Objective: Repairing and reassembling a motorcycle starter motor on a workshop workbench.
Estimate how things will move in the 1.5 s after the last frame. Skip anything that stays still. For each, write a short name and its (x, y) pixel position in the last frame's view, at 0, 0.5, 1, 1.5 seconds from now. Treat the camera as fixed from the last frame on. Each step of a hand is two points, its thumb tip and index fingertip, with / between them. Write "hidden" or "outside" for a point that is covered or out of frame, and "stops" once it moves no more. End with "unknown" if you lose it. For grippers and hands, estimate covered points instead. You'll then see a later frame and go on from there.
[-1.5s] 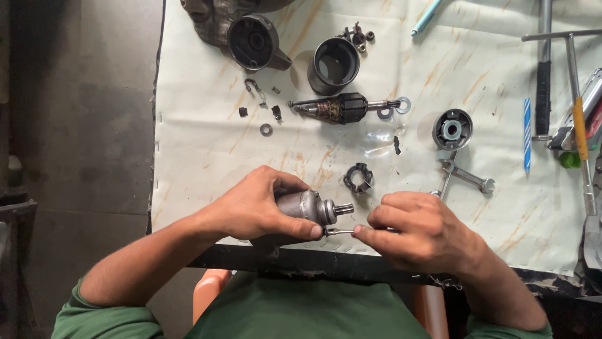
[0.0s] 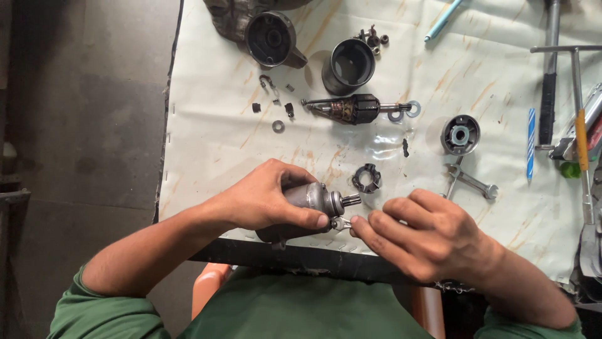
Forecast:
small silver wrench: (350, 224) (347, 227) (347, 240) (345, 225)
left hand: (321, 224)/(316, 203) (320, 230)/(315, 200) (316, 241)/(314, 203) (323, 227)/(313, 188)
right hand: (378, 228)/(356, 214) (360, 234)/(358, 224) (358, 236)/(354, 226) (349, 240)/(352, 222)

